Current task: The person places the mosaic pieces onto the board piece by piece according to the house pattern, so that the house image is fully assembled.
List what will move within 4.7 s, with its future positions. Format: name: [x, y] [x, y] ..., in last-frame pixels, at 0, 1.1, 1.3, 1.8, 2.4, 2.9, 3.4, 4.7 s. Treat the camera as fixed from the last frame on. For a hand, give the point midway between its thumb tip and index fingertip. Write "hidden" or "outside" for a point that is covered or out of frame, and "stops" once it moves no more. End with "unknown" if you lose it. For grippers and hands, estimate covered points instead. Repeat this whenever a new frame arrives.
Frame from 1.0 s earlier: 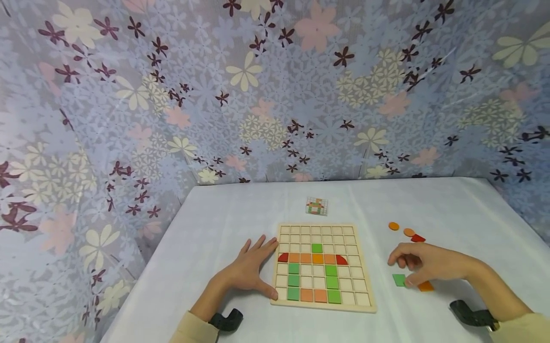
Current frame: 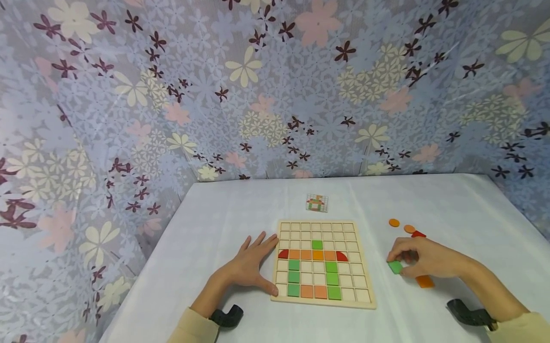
green square tile: [395, 267] [368, 253] [361, 248] [346, 245] [335, 241] [329, 241] [318, 240] [306, 245]
right hand: [399, 266] [371, 252] [363, 248] [349, 244] [337, 242] [331, 241] [321, 239] [314, 242]

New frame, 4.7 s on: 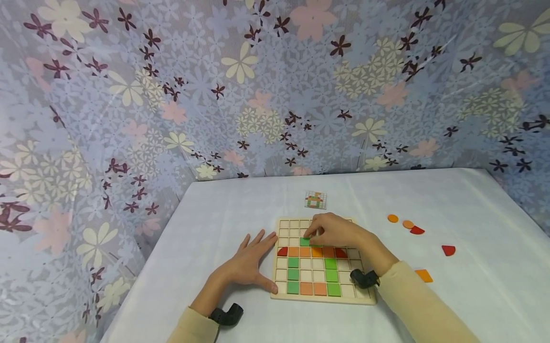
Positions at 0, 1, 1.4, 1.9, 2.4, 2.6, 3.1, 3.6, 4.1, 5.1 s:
red quarter-circle tile: [417, 230] [417, 230] [417, 230] [417, 230] [417, 230] [417, 230] [415, 230] [413, 231] [405, 232] [398, 231]
right hand: [313, 239] [333, 228] [348, 226] [373, 222] [391, 219] [399, 218] [416, 223] [417, 226] [408, 232] [397, 231]

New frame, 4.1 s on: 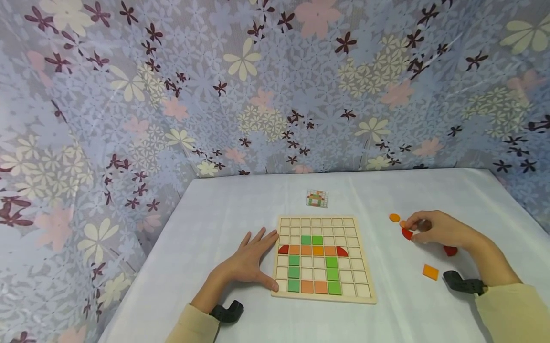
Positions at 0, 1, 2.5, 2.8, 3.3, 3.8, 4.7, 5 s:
red quarter-circle tile: [407, 232] [400, 231] [396, 233] [388, 230] [370, 225] [354, 225] [326, 225] [318, 226]
right hand: [410, 233] [399, 231] [399, 233] [392, 230] [374, 226] [358, 226] [331, 225] [323, 226]

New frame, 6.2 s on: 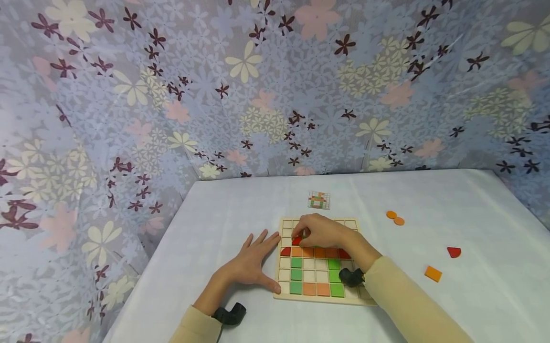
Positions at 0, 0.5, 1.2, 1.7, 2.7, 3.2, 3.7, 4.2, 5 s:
right hand: [302, 241] [304, 241] [308, 232] [337, 231] [382, 242] [394, 247] [412, 243] [440, 238] [447, 240]

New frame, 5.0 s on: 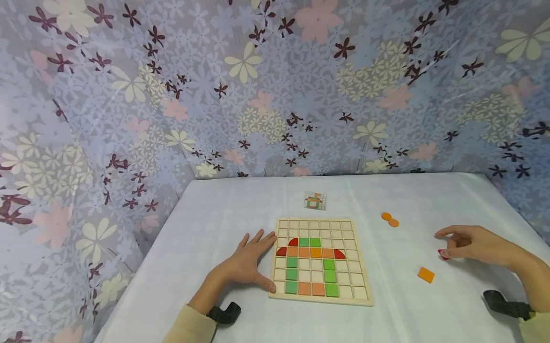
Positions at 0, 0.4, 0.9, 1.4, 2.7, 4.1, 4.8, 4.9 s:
red quarter-circle tile: [444, 254] [442, 256] [445, 249] [445, 247] [408, 232] [362, 218] [335, 225] [333, 227]
right hand: [441, 241] [439, 242] [438, 244] [444, 248] [407, 232] [364, 218] [337, 225] [336, 226]

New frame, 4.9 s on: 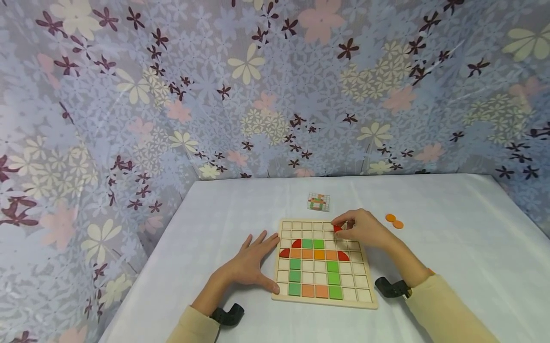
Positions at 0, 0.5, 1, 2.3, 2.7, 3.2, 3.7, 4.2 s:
red quarter-circle tile: [337, 229] [333, 236] [331, 242] stops
right hand: [339, 228] [334, 236] [336, 240] [361, 222] [378, 217] [402, 228] [418, 250] [426, 265]

